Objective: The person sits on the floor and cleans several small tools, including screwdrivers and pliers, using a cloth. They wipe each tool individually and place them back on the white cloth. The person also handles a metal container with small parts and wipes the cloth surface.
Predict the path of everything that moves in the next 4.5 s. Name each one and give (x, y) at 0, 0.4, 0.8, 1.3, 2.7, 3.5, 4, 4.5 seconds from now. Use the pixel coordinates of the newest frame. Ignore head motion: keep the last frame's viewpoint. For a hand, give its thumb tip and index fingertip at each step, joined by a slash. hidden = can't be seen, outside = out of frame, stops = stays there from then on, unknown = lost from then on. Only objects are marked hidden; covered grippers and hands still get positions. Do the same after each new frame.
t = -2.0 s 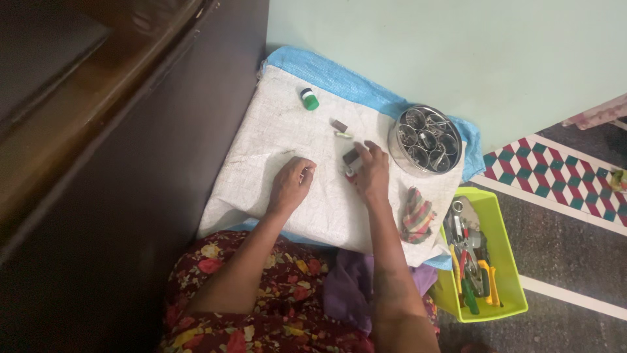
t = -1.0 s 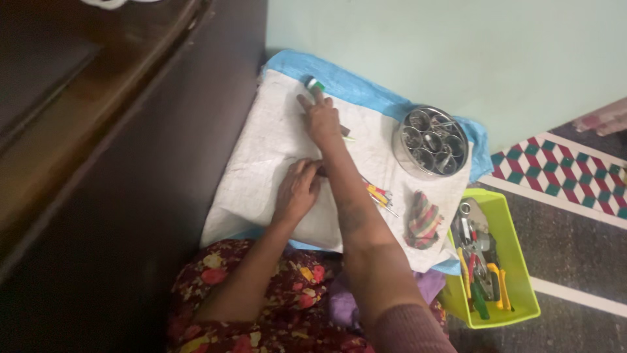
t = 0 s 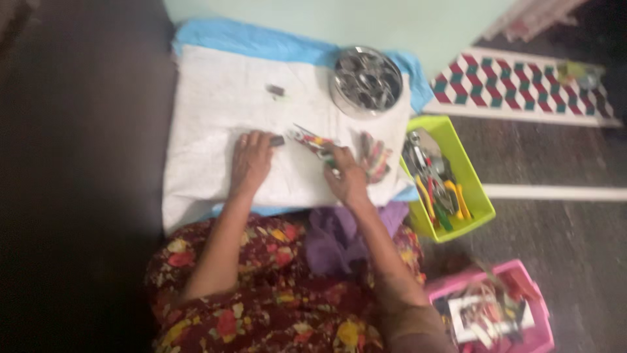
stack of green and black tape rolls: (333, 169) (422, 272) (486, 346) stops
small dark brown block: (276, 141) (277, 149) (283, 161) (288, 163) (287, 158) hidden hidden hidden
striped wiping rag: (373, 157) (373, 157) (373, 157) (341, 149) (281, 161) (318, 145) (323, 158) (308, 169)
small silver metal tool: (334, 153) (334, 153) (334, 153) (334, 153) (334, 153) (320, 155) (311, 155) (302, 173)
left hand: (272, 151)/(271, 135) (275, 153)/(271, 144) (283, 165)/(277, 152) (284, 171)/(281, 149) (283, 165)/(281, 152) (285, 163)/(280, 153) (287, 163)/(285, 155) (294, 171)/(296, 165)
right hand: (328, 169)/(328, 145) (481, 283)/(485, 274) (405, 205)/(414, 192) (342, 152)/(340, 139) (290, 173)/(290, 154) (329, 157)/(327, 145) (324, 166)/(322, 159) (309, 174)/(308, 170)

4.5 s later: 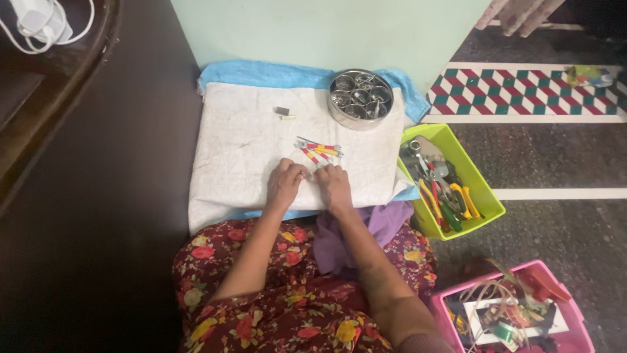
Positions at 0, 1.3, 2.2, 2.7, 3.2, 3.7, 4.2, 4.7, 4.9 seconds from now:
striped wiping rag: (317, 175) (325, 174) (323, 171) (324, 169) (324, 169) (435, 164) (361, 150) (321, 152) (319, 146)
small silver metal tool: (311, 176) (309, 175) (309, 172) (311, 171) (316, 167) (423, 162) hidden hidden hidden
left hand: (303, 175)/(304, 170) (304, 170)/(299, 176) (301, 175)/(301, 167) (302, 173)/(300, 162) (304, 174)/(304, 161) (300, 168)/(301, 166) (300, 163)/(301, 161) stops
right hand: (317, 178)/(316, 174) (327, 180)/(323, 173) (329, 180)/(322, 173) (325, 179)/(324, 175) (325, 176)/(327, 176) (422, 180)/(425, 174) (364, 156)/(366, 150) (318, 152)/(318, 150) (316, 145)/(318, 142)

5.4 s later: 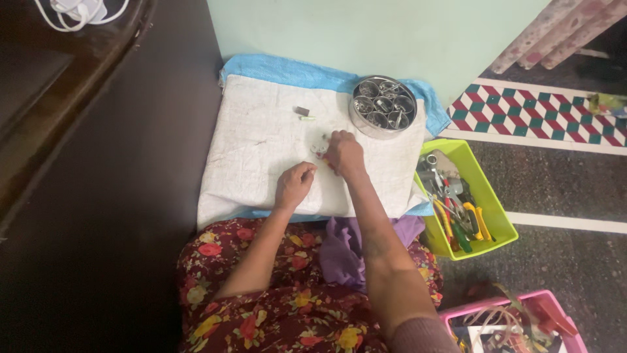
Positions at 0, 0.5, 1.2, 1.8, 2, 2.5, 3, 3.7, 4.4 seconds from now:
striped wiping rag: (326, 155) (326, 175) (323, 179) (352, 180) hidden hidden hidden (341, 187) (349, 202)
thin dark metal rod: (326, 139) (320, 174) (316, 176) (328, 177) (319, 177) hidden hidden hidden hidden
large red and yellow spanner: (340, 158) (340, 158) (340, 158) (340, 158) (340, 158) (340, 158) (340, 158) (348, 156) (342, 183)
left hand: (313, 170)/(313, 167) (315, 173)/(316, 167) (312, 175)/(313, 173) (310, 168)/(307, 169) (312, 168)/(306, 172) (313, 170)/(309, 172) (313, 171)/(310, 172) (316, 173)/(313, 170) (325, 192)/(325, 184)
right hand: (326, 154)/(334, 141) (328, 177)/(327, 171) (319, 179)/(321, 176) (350, 187)/(346, 182) (327, 183)/(326, 180) (421, 192)/(420, 184) (370, 173)/(368, 171) (342, 160)/(345, 162) (351, 181)/(352, 182)

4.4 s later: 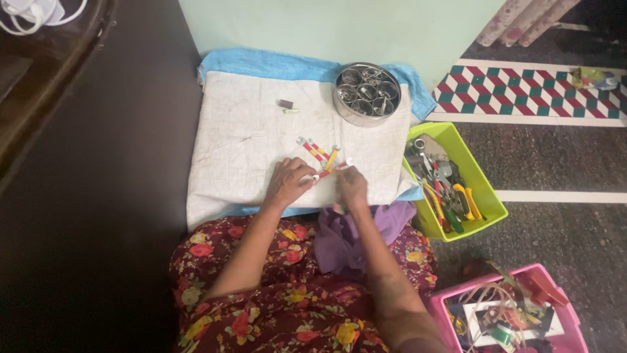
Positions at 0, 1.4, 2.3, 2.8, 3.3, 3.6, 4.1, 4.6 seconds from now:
striped wiping rag: (340, 191) (356, 167) (338, 168) (331, 175) (345, 169) (334, 174) (335, 172) (369, 180)
right hand: (340, 169)/(341, 171) (359, 179)/(355, 165) (345, 182)/(338, 165) (335, 190)/(327, 174) (346, 182)/(341, 169) (338, 189)/(331, 173) (335, 186)/(329, 175) (378, 174)/(381, 166)

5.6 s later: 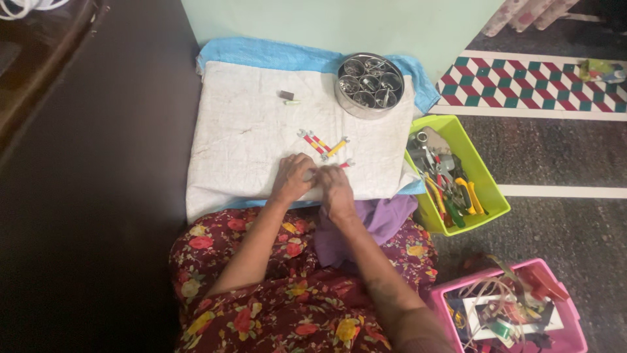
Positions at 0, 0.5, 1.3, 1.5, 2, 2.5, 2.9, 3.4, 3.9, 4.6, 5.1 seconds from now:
striped wiping rag: (321, 177) (325, 178) (353, 168) (361, 167) (349, 176) (364, 161) (373, 169) (397, 149) (369, 152) (353, 161) (353, 166)
large red and yellow spanner: (336, 169) (339, 169) (335, 170) (337, 168) (349, 160) (355, 173) (366, 185) hidden hidden hidden hidden
yellow-handled spanner: (336, 148) (336, 148) (336, 148) (336, 148) (336, 148) (336, 148) (336, 148) (337, 145) (346, 154) (344, 158) (343, 165)
left hand: (316, 178)/(315, 169) (320, 176)/(316, 170) (317, 176)/(317, 170) (315, 173)/(317, 166) (342, 174)/(345, 170) (347, 189)/(351, 182) (355, 193)/(363, 183) (328, 161)/(324, 151) (331, 160)/(334, 157) (339, 160)/(342, 157) (343, 169)/(340, 160)
right hand: (324, 187)/(318, 174) (331, 191)/(324, 175) (351, 171)/(351, 164) (361, 167)/(363, 161) (341, 173)/(347, 164) (365, 155)/(362, 151) (376, 163)/(374, 158) (389, 152)/(401, 143) (365, 154)/(371, 149) (355, 166)/(353, 154) (356, 174)/(352, 162)

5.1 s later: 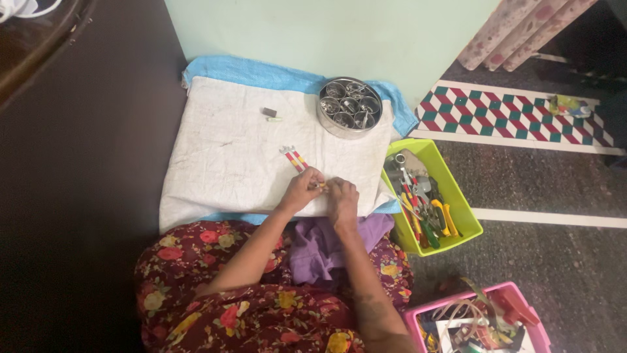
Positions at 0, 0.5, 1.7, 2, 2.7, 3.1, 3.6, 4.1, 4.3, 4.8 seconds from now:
striped wiping rag: (332, 187) (330, 188) (407, 198) (376, 181) (341, 174) stops
yellow-handled spanner: (321, 185) (321, 185) (410, 195) hidden hidden hidden hidden hidden hidden hidden
left hand: (322, 189)/(320, 180) (321, 190)/(322, 177) (320, 186)/(321, 180) (322, 186)/(322, 181) (295, 167)/(292, 156) (332, 193)/(334, 187) (365, 316)/(370, 317) (371, 349)/(377, 348) (372, 325)/(378, 324) (294, 179)/(286, 173)
right hand: (334, 195)/(331, 183) (328, 193)/(325, 185) (411, 196)/(411, 194) (375, 181)/(380, 174) (333, 183)/(339, 171) (328, 188)/(334, 174) (332, 185)/(339, 171) stops

